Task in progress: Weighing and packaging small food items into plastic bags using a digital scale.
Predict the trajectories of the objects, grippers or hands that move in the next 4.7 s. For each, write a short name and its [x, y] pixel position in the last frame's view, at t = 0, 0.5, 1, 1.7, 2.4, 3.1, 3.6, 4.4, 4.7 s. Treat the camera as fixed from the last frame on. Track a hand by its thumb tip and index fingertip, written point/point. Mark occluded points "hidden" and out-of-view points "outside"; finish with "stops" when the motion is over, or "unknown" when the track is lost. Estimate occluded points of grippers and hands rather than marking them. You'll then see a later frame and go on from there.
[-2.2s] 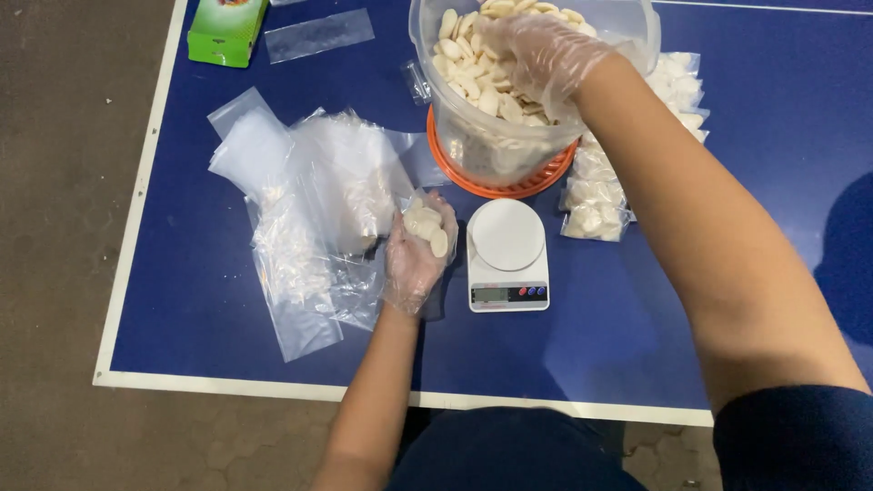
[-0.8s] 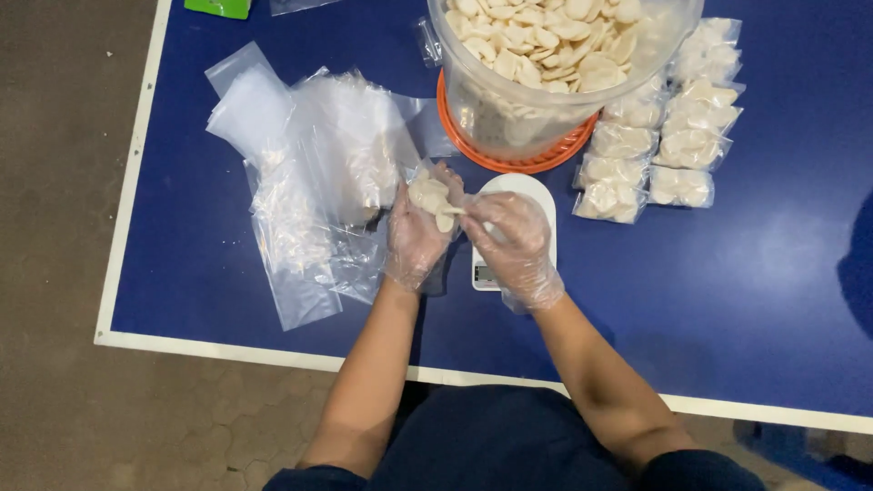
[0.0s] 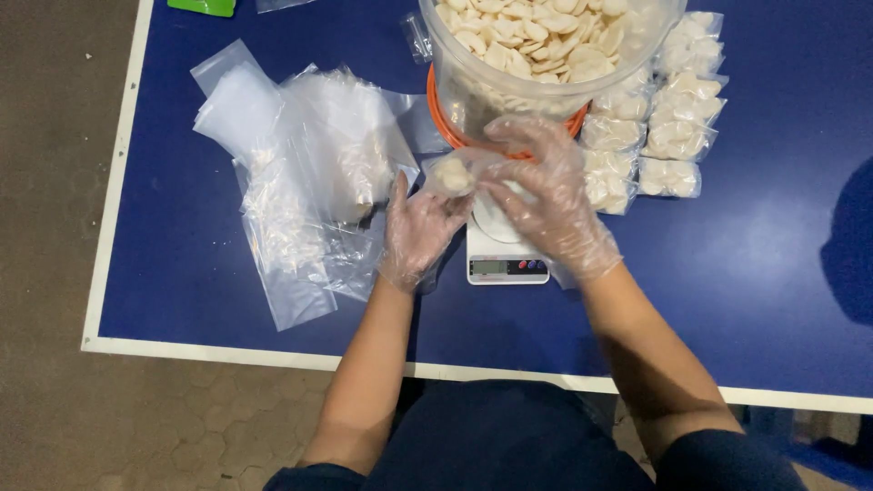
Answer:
clear plastic bag of pale crackers: [454, 175] [520, 202] [556, 232] [561, 186] [497, 163] [566, 239] [545, 217] [531, 201] [537, 206]
left hand: [397, 168]/[449, 165] [408, 181]/[457, 163] [549, 247]/[552, 206] [585, 227]/[561, 167] [506, 194]/[476, 157] [540, 253]/[539, 217] [544, 247]/[529, 215] [537, 227]/[530, 212] [543, 217]/[542, 205]
right hand: [475, 182]/[485, 178] [550, 169]/[545, 161] [559, 204]/[543, 190] [549, 218]/[569, 169] [411, 320]/[403, 300] [583, 259]/[612, 229] [666, 215]/[690, 162] [534, 246]/[538, 206] [529, 212]/[530, 202]

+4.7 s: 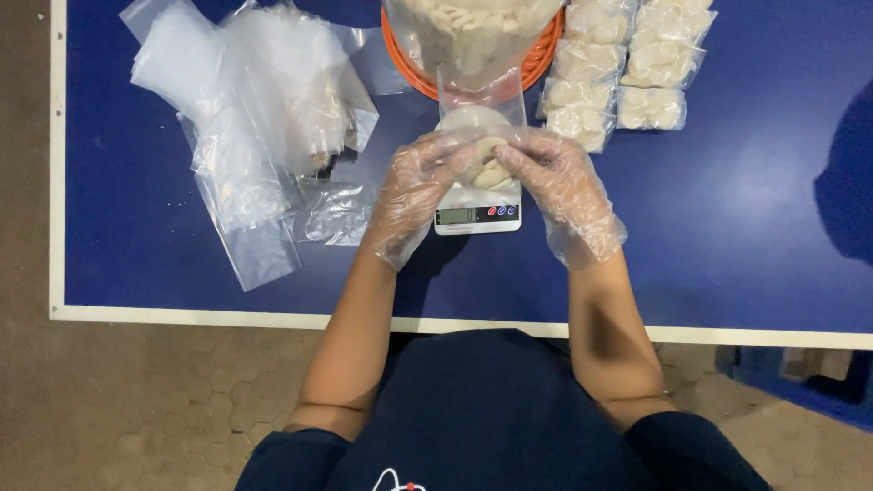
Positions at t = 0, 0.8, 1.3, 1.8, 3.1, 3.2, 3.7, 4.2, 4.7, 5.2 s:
clear plastic bag of pale crackers: [482, 139] [474, 186] [492, 153] [473, 150] [477, 144] [478, 144] [463, 98] [435, 91] [429, 99] [410, 69]
left hand: [485, 150]/[487, 137] [449, 170]/[460, 164] [479, 152]/[464, 125] [454, 137]/[433, 120] [463, 149]/[438, 103] [476, 157]/[456, 111] [464, 108]/[456, 85] [424, 120]/[424, 75] [411, 72]/[416, 56] [426, 67]/outside
right hand: [475, 147]/[479, 136] [516, 181]/[483, 164] [482, 149]/[496, 140] [495, 129]/[514, 122] [571, 173]/[564, 210] [572, 174]/[566, 209] [565, 170]/[554, 199] [540, 146]/[528, 175] [548, 117]/[533, 141] [423, 124]/[469, 110]

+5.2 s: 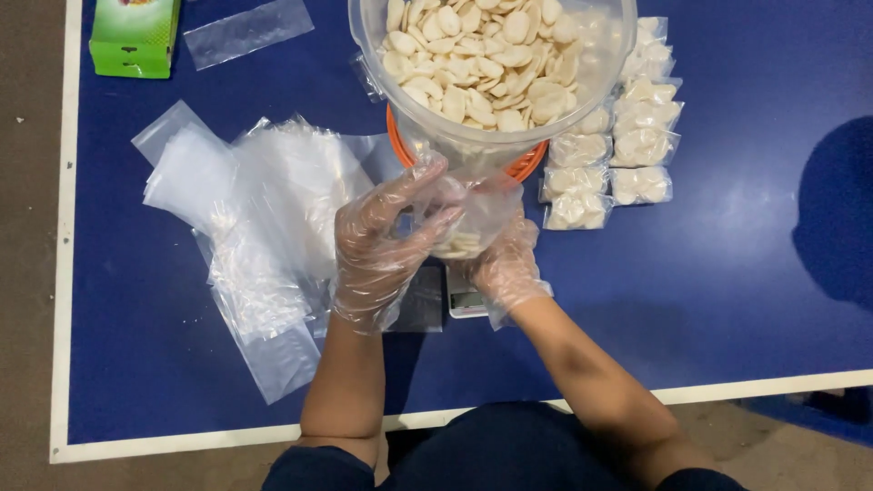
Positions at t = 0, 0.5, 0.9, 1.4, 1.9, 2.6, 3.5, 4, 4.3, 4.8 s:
clear plastic bag of pale crackers: [471, 222] [474, 212] [483, 224] [471, 222] [441, 195] [407, 191] stops
left hand: [475, 209]/[448, 165] [471, 203]/[469, 191] [483, 220]/[463, 170] [499, 252]/[513, 204] [453, 225]/[451, 173] [426, 219]/[417, 158] [418, 223]/[409, 162] [417, 222]/[408, 168] [411, 226]/[409, 172] [411, 225]/[408, 182]
right hand: [446, 227]/[483, 207] [514, 191]/[514, 175] [499, 218]/[511, 210] [513, 205]/[516, 192] [505, 151]/[481, 126] [488, 68]/[471, 78] [462, 51]/[427, 35] [434, 58]/[433, 52] [444, 53]/[415, 32] [448, 66]/[400, 47]

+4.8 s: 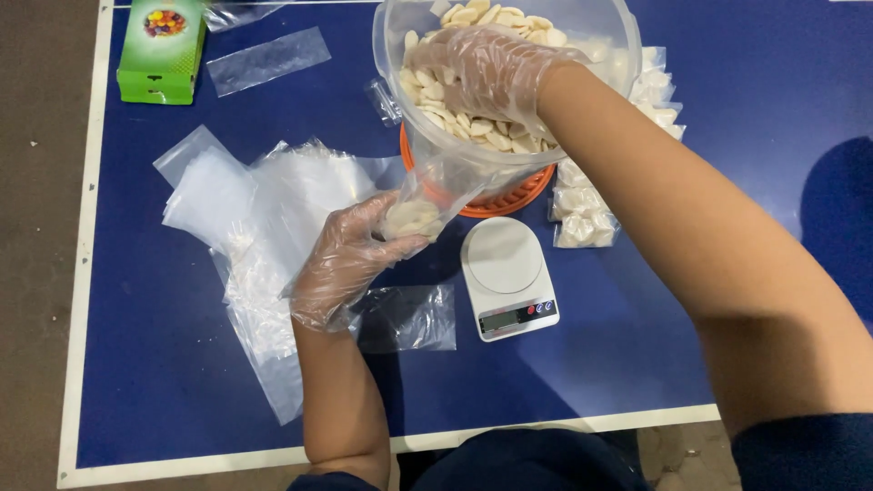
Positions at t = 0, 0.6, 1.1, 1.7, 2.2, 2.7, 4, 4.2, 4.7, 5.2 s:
clear plastic bag of pale crackers: [420, 210] [422, 206] [419, 205] [417, 198] [483, 219] [545, 279] [550, 296] [556, 284] [546, 285] [544, 286]
left hand: [428, 240]/[425, 199] [432, 237]/[428, 199] [429, 235]/[423, 201] [428, 228]/[420, 180] [486, 255]/[484, 197] [554, 304]/[557, 277] [587, 329]/[587, 310] [580, 326]/[574, 293] [565, 319]/[569, 283] [543, 315]/[548, 287]
right hand: [461, 91]/[416, 73] [456, 101]/[421, 70] [460, 61]/[473, 61] [467, 71]/[478, 70] [528, 239]/[523, 194] [609, 298]/[589, 284] [552, 315]/[550, 286] [574, 291]/[573, 299] [588, 295]/[606, 243] [582, 309]/[584, 258]

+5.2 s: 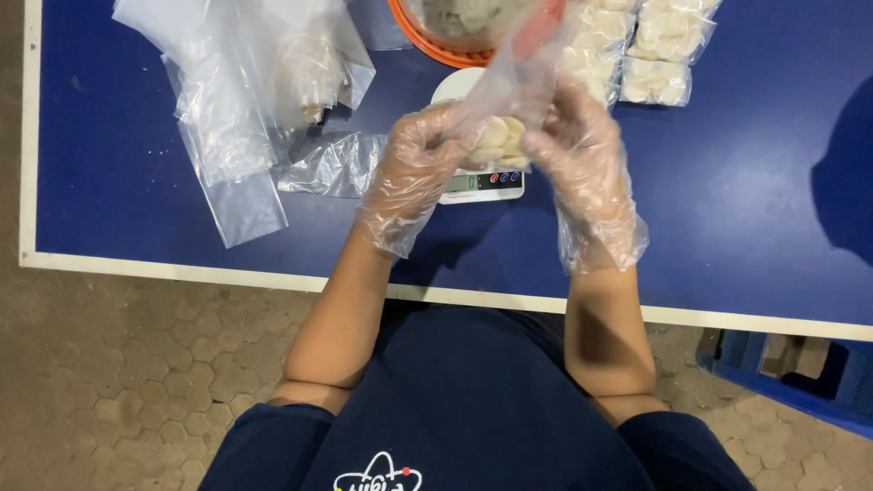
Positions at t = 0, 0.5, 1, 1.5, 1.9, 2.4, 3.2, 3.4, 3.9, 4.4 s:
clear plastic bag of pale crackers: [502, 123] [495, 164] [486, 170] [487, 143] [483, 124] [485, 123] [485, 123] [485, 123] [485, 123] [523, 74]
left hand: [482, 133]/[496, 106] [487, 157]/[494, 131] [455, 136]/[471, 143] [482, 151]/[482, 112] [462, 102]/[464, 92] [371, 119]/[379, 140] [383, 144]/[379, 147] [418, 122]/[405, 109] [468, 78]/[455, 72] [517, 61]/[513, 57]
right hand: [524, 130]/[546, 78] [512, 144]/[518, 129] [494, 172]/[497, 107] [491, 145]/[491, 112] [502, 107]/[499, 93] [582, 157]/[577, 195] [565, 197]/[577, 178] [563, 196]/[579, 173] [566, 197]/[593, 170] [575, 188]/[588, 173]

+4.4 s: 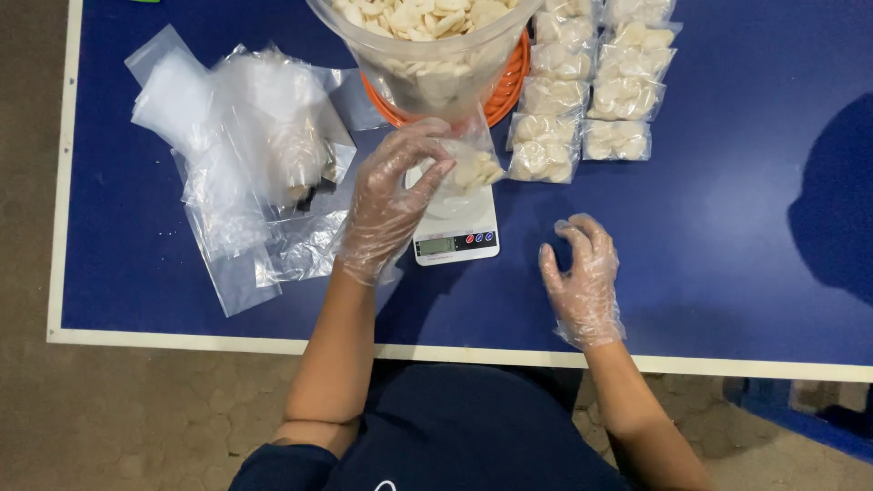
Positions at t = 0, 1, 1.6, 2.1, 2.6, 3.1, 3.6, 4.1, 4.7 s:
clear plastic bag of pale crackers: [467, 164] [454, 165] [433, 99] [437, 106] [425, 99] [434, 115] [444, 121] [448, 121] [431, 132]
left hand: [454, 159]/[450, 156] [465, 176]/[455, 124] [397, 99]/[397, 77] [383, 93]/[394, 70] [372, 85]/[387, 74] [411, 121]/[408, 75] [418, 137]/[420, 106] [399, 116]/[415, 100] [357, 101]/[403, 80]
right hand: [543, 246]/[554, 232] [463, 163]/[466, 151] [434, 102]/[449, 94] [441, 113]/[452, 90] [428, 94]/[454, 118] [448, 96]/[466, 93] [465, 40]/[468, 79] [505, 48]/[504, 56] [402, 138]/[402, 115]

